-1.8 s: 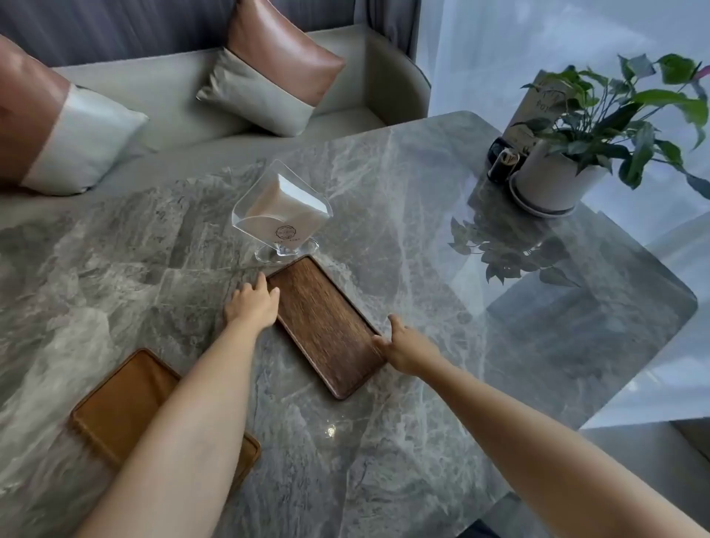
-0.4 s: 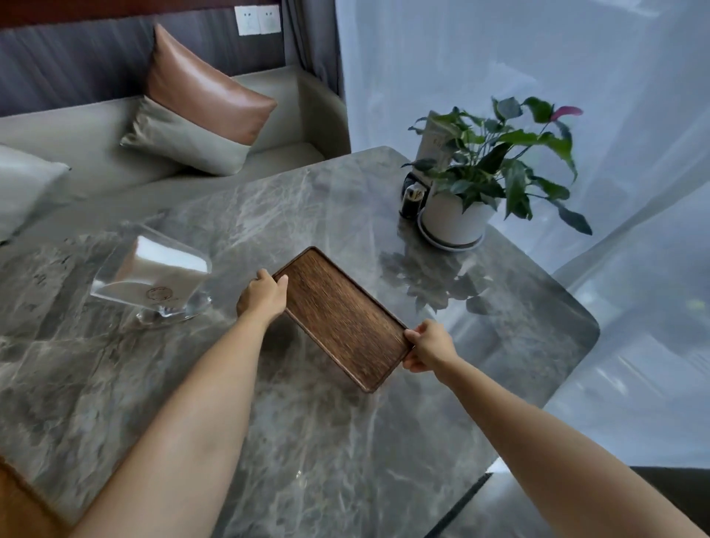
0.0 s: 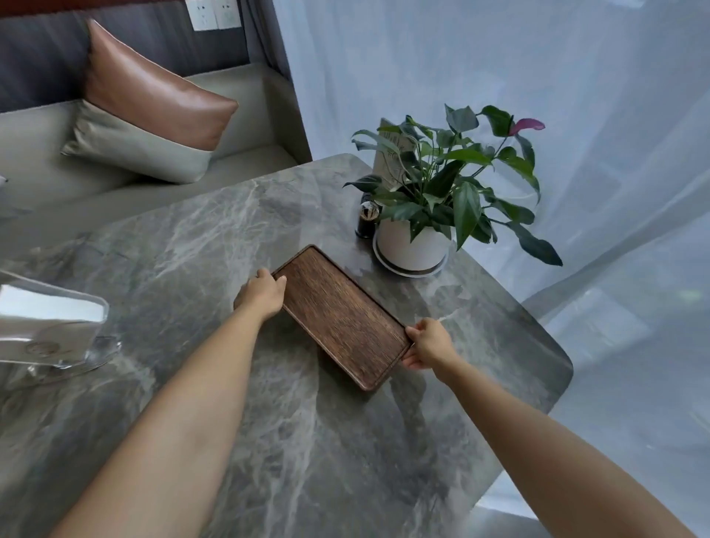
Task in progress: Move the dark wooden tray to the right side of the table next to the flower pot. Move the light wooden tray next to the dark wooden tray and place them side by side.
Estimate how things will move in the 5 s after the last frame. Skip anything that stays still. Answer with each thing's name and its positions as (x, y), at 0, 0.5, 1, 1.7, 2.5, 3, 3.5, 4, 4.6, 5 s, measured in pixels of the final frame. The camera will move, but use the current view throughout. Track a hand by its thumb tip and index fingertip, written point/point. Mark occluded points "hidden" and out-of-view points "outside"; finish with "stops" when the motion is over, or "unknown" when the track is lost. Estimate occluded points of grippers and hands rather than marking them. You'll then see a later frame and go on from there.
dark wooden tray: (341, 317) (360, 299) (356, 291) (359, 284) stops
light wooden tray: outside outside outside outside outside outside outside outside outside (118, 328)
left hand: (280, 275)/(260, 278) (318, 255)/(299, 259) (333, 253)/(318, 254) (306, 257)/(293, 233) outside outside outside outside outside outside
right hand: (409, 327)/(409, 335) (425, 306)/(422, 311) (419, 306)/(415, 306) (402, 278)/(424, 267) outside outside outside outside outside (216, 334)/(218, 352)

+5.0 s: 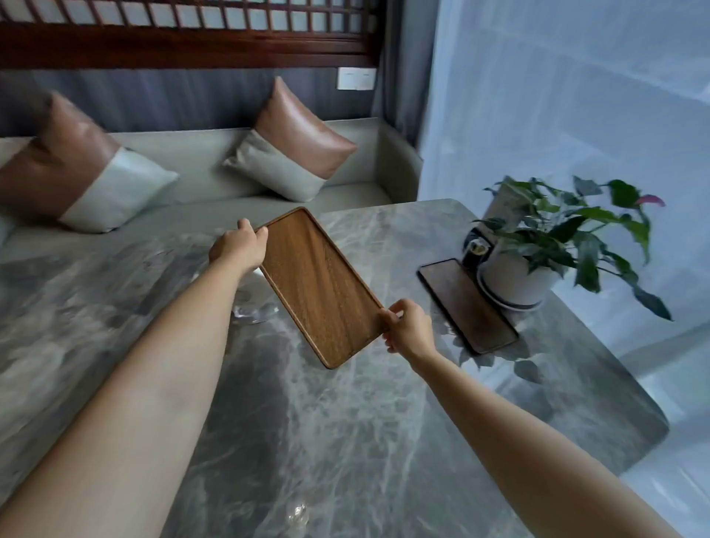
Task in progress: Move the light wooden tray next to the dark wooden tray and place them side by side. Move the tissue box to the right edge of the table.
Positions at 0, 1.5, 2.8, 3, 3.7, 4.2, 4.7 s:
light wooden tray: (322, 287) (420, 316) (413, 309) stops
clear acrylic tissue holder: (254, 297) (254, 297) (254, 297) (254, 297) (245, 281) (245, 270) (296, 225)
left hand: (259, 224)/(242, 234) (387, 275)/(372, 271) (229, 236)/(209, 193) (192, 257)/(165, 215) (223, 292)/(214, 247) (221, 284)/(213, 248) (274, 236)/(264, 190)
right hand: (386, 307)/(387, 320) (473, 346)/(470, 346) (295, 247)/(321, 194) (248, 266)/(270, 207) (252, 288)/(266, 242) (255, 278)/(267, 238) (314, 235)/(333, 184)

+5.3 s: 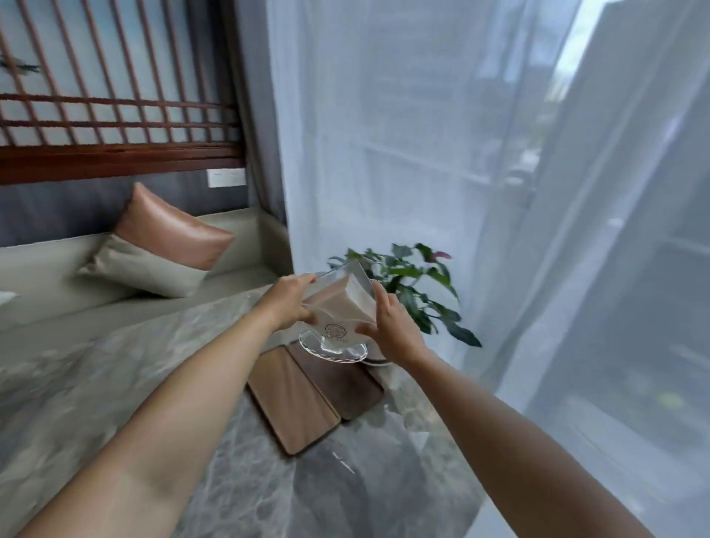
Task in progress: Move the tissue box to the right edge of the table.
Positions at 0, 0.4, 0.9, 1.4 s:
clear acrylic tissue holder: (339, 312) (438, 341) (465, 371) (469, 382)
left hand: (318, 323)/(315, 280) (421, 344)/(423, 307) (450, 368)/(455, 336) (452, 376)/(458, 347)
right hand: (355, 326)/(374, 279) (456, 354)/(474, 320) (479, 386)/(500, 361) (483, 396)/(503, 371)

